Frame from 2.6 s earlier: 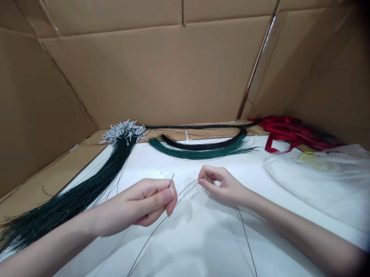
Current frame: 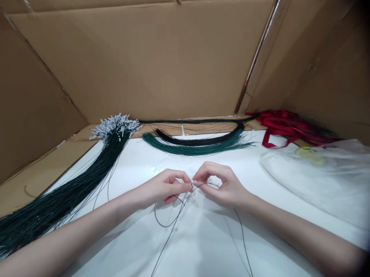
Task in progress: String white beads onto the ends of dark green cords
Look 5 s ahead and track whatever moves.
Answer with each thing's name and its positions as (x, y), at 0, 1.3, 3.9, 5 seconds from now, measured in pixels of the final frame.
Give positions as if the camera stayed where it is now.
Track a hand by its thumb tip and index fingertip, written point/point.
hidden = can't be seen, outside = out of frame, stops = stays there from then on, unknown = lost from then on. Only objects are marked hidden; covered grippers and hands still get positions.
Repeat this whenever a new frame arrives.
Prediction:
dark green cord with white beads: (187, 196) (185, 192) (184, 189) (188, 194)
left hand: (194, 187)/(189, 193) (180, 225)/(170, 227) (187, 195)/(186, 206) (191, 195)/(185, 202)
right hand: (198, 186)/(196, 185) (198, 171)/(201, 176) (203, 173)/(196, 153) (192, 194)/(190, 194)

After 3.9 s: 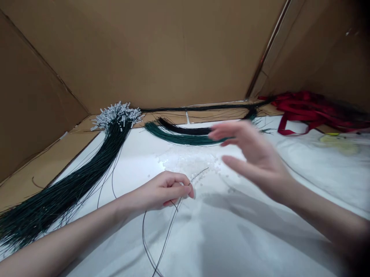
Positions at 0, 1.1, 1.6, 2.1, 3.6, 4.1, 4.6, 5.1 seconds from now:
dark green cord with white beads: (191, 182) (196, 187) (196, 188) (197, 189) (200, 190) (200, 192) (198, 194) (198, 195)
left hand: (195, 189)/(194, 200) (199, 188)/(193, 195) (199, 188)/(193, 197) (199, 190)/(194, 200) (184, 197)/(190, 196) (184, 201)/(190, 196) (186, 202)/(193, 202) (185, 203)/(189, 208)
right hand: (214, 164)/(205, 141) (200, 187)/(197, 187) (200, 188)/(196, 187) (201, 190)/(198, 192) (202, 189)/(204, 192) (201, 191)/(204, 195) (199, 192)/(203, 197) (199, 194)/(202, 198)

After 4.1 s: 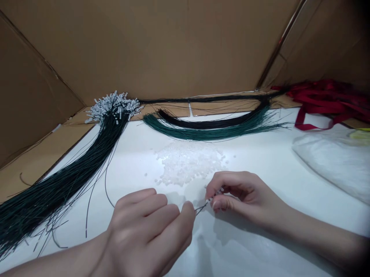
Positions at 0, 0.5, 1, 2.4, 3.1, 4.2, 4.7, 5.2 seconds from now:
dark green cord with white beads: (206, 203) (203, 205) (202, 205) (201, 210) (201, 209) (204, 208) stops
left hand: (184, 215)/(193, 209) (187, 216)/(196, 216) (186, 217)/(191, 223) (183, 221)/(189, 233) (186, 220)/(191, 230) (187, 216)/(199, 217) (185, 221)/(204, 218) (184, 220)/(204, 217)
right hand: (207, 201)/(211, 206) (205, 201)/(208, 208) (204, 204)/(207, 209) (200, 216)/(206, 213) (200, 213)/(205, 213) (205, 216)/(204, 209) (204, 207)/(204, 210) (207, 204)/(206, 212)

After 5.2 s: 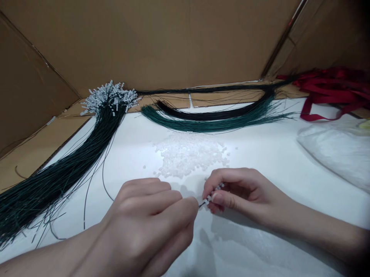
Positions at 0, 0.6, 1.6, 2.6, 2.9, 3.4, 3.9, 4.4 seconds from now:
left hand: (184, 211)/(205, 208) (188, 210)/(197, 213) (190, 211)/(199, 213) (191, 209)/(198, 212) (190, 209)/(196, 214) (190, 211)/(200, 214) (189, 211)/(199, 214) (192, 211)/(202, 209)
right hand: (208, 194)/(207, 203) (206, 196)/(205, 202) (208, 192)/(206, 202) (207, 192)/(207, 203) (207, 193)/(207, 203) (208, 193)/(207, 203) (209, 193)/(206, 202) (211, 201)/(212, 204)

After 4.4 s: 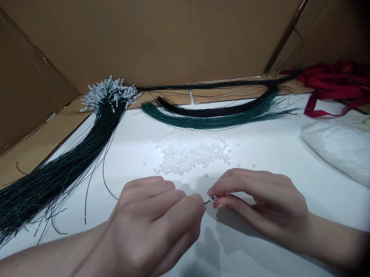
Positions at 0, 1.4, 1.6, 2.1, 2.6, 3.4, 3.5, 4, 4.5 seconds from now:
dark green cord with white beads: (210, 200) (214, 198) (215, 199) (215, 201) (215, 201) (220, 205) (221, 207) stops
left hand: (192, 207)/(203, 206) (189, 203)/(195, 218) (190, 203)/(193, 218) (187, 199)/(194, 214) (186, 196)/(198, 204) (206, 211)/(216, 205) (203, 210)/(216, 206) (198, 209)/(214, 213) (194, 216)/(215, 208)
right hand: (212, 198)/(213, 201) (221, 197)/(218, 198) (220, 196)/(216, 198) (220, 201)/(215, 202) (221, 204)/(215, 203) (218, 208)/(215, 209) (218, 210)/(214, 211) (217, 210)/(216, 213) (216, 212)/(216, 215)

